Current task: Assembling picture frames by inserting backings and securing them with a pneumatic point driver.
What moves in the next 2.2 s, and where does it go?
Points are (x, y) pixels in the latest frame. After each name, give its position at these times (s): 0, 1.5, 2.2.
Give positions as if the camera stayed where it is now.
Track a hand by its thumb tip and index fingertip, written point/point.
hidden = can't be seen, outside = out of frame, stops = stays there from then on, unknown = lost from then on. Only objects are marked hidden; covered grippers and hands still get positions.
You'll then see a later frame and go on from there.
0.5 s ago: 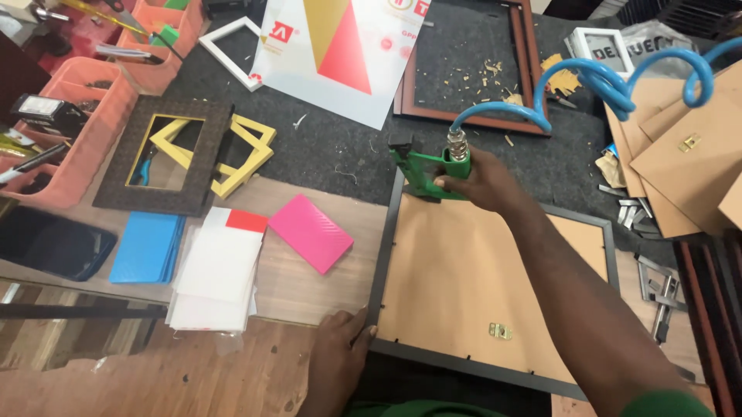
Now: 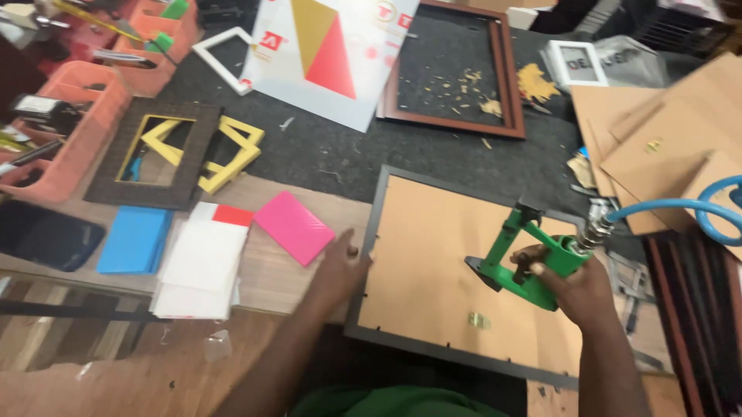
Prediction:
green pneumatic point driver: (527, 261) (471, 303) (454, 238)
large black picture frame with brown backing: (473, 273) (489, 263) (480, 252)
left hand: (372, 252)/(355, 234) (382, 326)/(369, 302) (377, 322)/(371, 308)
right hand: (533, 264)/(534, 252) (474, 325)/(475, 302) (458, 259)/(459, 238)

